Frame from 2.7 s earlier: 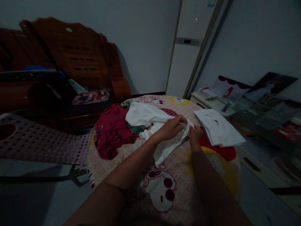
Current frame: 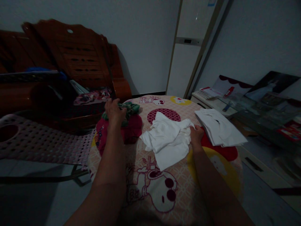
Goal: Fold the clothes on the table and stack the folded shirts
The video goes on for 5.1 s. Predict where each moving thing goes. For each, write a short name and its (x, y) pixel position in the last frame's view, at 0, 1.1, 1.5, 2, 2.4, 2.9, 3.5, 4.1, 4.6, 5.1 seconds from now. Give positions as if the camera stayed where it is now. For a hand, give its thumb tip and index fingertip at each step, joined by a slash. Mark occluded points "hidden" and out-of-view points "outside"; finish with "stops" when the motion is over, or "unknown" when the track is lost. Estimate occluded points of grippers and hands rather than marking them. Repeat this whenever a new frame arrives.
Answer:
left hand: (125, 109)/(122, 100) (136, 106)/(136, 108) unknown
right hand: (191, 127)/(190, 127) (192, 126)/(191, 125) (176, 130)/(175, 129) (177, 132)/(175, 129) (181, 131)/(177, 128) (185, 127)/(181, 126) (182, 131)/(180, 128) (174, 131)/(173, 132) (169, 140)/(168, 139) (172, 139)/(173, 138)

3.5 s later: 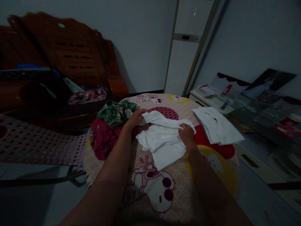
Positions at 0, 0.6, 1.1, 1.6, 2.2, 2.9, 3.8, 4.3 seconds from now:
white T-shirt with cartoon print: (165, 136) (164, 137) (163, 137) (163, 135) (162, 130) (159, 127) (178, 120) (174, 134)
left hand: (146, 117)/(150, 115) (148, 124)/(157, 112) (150, 123)/(157, 116) (141, 110)/(142, 109) (145, 112)/(145, 111) (142, 113)/(143, 111) (157, 121)/(161, 115) (156, 126)/(158, 123)
right hand: (180, 130)/(178, 126) (172, 130)/(170, 130) (167, 140)/(165, 138) (170, 138)/(171, 137) (177, 124)/(174, 123) (168, 134)/(165, 127) (200, 121)/(200, 113) unknown

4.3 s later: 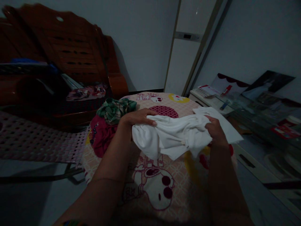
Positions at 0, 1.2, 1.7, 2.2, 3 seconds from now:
white T-shirt with cartoon print: (174, 133) (166, 132) (166, 124) (163, 122) (167, 123)
left hand: (156, 124)/(158, 121) (137, 103)/(138, 105) (151, 109)/(151, 103) (151, 129)/(149, 121) (143, 125)/(144, 117)

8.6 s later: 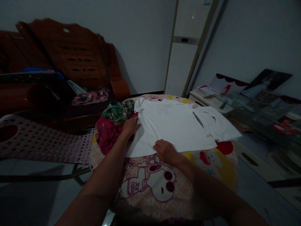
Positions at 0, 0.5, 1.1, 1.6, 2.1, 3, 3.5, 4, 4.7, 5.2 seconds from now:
white T-shirt with cartoon print: (168, 127) (168, 127) (168, 126) (168, 126) (168, 126) (170, 126) (173, 127) stops
left hand: (139, 124)/(138, 119) (138, 126)/(137, 126) (141, 123)/(140, 117) (139, 129)/(141, 122) (134, 128)/(137, 122) (140, 117)/(142, 114) (146, 99)/(147, 99) (156, 104)/(156, 103) (151, 108)/(154, 105) (157, 117)/(159, 106)
right hand: (157, 152)/(155, 152) (149, 161)/(150, 154) (150, 158)/(150, 154) (152, 154)/(149, 154) (150, 159)/(145, 144) (157, 141)/(153, 140) (159, 142)/(155, 140) (165, 146)/(159, 138) (166, 145)/(164, 141) (167, 145)/(164, 142)

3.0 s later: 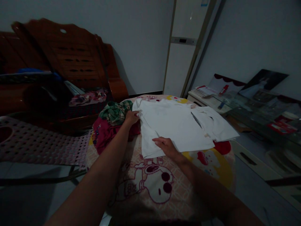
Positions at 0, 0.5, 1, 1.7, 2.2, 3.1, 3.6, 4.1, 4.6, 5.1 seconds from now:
left hand: (138, 118)/(139, 115) (143, 100)/(144, 99) (154, 104)/(154, 104) (149, 109)/(152, 105) (155, 118)/(157, 106) (158, 114)/(158, 110) (160, 112)/(161, 106) (159, 116)/(160, 110) (166, 128)/(165, 120) (167, 127)/(166, 120)
right hand: (155, 142)/(151, 141) (157, 142)/(153, 141) (163, 146)/(157, 138) (164, 145)/(162, 142) (165, 145)/(162, 143) (166, 145)/(165, 146) (169, 147)/(165, 145) (166, 149)/(164, 145) (196, 128)/(195, 127) (207, 135)/(206, 134)

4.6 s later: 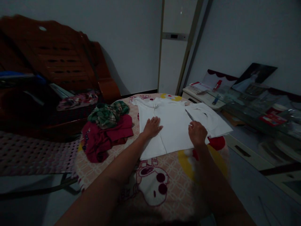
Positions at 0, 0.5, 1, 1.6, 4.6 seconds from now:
white T-shirt with cartoon print: (167, 126) (168, 126) (167, 125) (161, 125) (162, 127)
left hand: (161, 127)/(160, 120) (161, 126)/(160, 120) (161, 127)/(161, 120) (165, 126)/(167, 124) (167, 138)/(169, 139)
right hand: (190, 126)/(189, 124) (202, 132)/(201, 131) (195, 129)/(195, 128) (172, 139)/(171, 137) (170, 110)/(167, 108)

